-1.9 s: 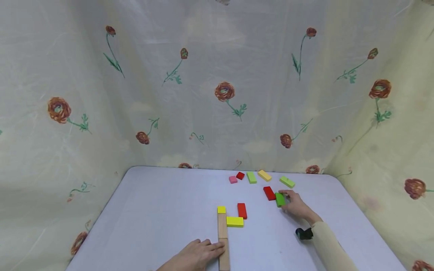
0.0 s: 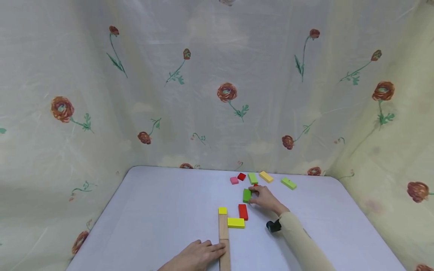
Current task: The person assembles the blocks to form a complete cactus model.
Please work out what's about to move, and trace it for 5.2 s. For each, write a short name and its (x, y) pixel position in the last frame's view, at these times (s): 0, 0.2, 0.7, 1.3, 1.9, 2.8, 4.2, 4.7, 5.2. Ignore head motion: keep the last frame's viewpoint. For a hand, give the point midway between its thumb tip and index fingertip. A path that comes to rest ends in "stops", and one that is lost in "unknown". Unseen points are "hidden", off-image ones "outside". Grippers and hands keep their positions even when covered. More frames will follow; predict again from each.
right hand: (250, 191) (248, 191) (246, 192) (250, 187) (265, 180) (258, 186) (247, 193) (246, 190) (247, 211)

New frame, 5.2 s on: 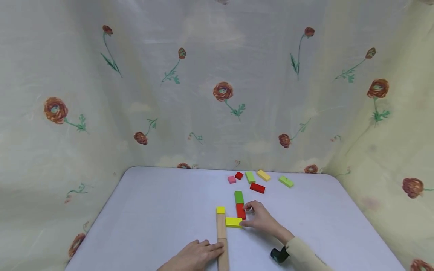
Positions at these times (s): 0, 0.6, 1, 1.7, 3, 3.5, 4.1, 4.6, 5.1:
light green rectangular block: (286, 181) (286, 181) (286, 181) (286, 181) (285, 179) (288, 180) (283, 184) (284, 185) (258, 174)
right hand: (244, 210) (242, 213) (241, 213) (280, 181) (291, 179) (291, 179) (286, 183) (285, 183) (260, 172)

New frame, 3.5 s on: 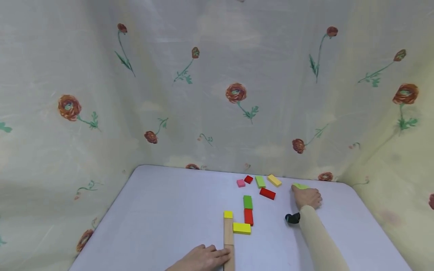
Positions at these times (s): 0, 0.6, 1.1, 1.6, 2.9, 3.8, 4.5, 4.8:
light green rectangular block: (300, 187) (295, 191) (296, 192) (269, 179) (228, 203) stops
right hand: (304, 186) (298, 190) (297, 189) (271, 177) (232, 198) (232, 198) (255, 177) (268, 179)

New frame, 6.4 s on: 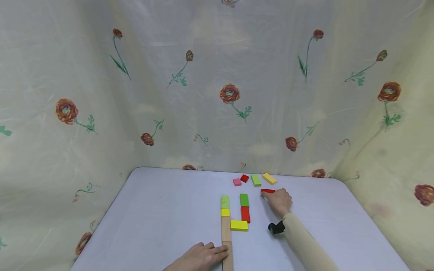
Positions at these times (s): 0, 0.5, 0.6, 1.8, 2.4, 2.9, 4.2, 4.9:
long red rectangular block: (268, 191) (261, 183) (257, 181) (227, 189) stops
right hand: (271, 191) (264, 182) (260, 180) (231, 185) (231, 184) (230, 185) (230, 182) (246, 170)

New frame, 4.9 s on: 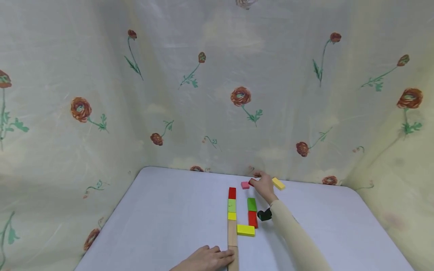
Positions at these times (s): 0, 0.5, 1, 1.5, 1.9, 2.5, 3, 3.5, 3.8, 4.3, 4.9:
small red square block: (252, 181) (252, 181) (252, 182) (252, 182) (253, 182) (243, 179) (236, 182) (235, 184) stops
right hand: (254, 174) (256, 178) (256, 180) (255, 181) (256, 181) (248, 177) (241, 180) stops

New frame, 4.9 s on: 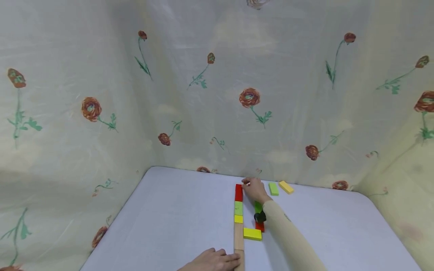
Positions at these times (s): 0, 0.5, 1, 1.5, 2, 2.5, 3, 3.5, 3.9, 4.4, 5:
pale yellow rectangular block: (286, 187) (286, 187) (286, 187) (286, 187) (286, 186) (286, 187) (285, 188) (286, 191) (288, 192) (280, 186) (246, 193)
right hand: (245, 181) (253, 178) (261, 194) (267, 197) (287, 183) (290, 184) (286, 185) (287, 189) (289, 190) (281, 184) (250, 190)

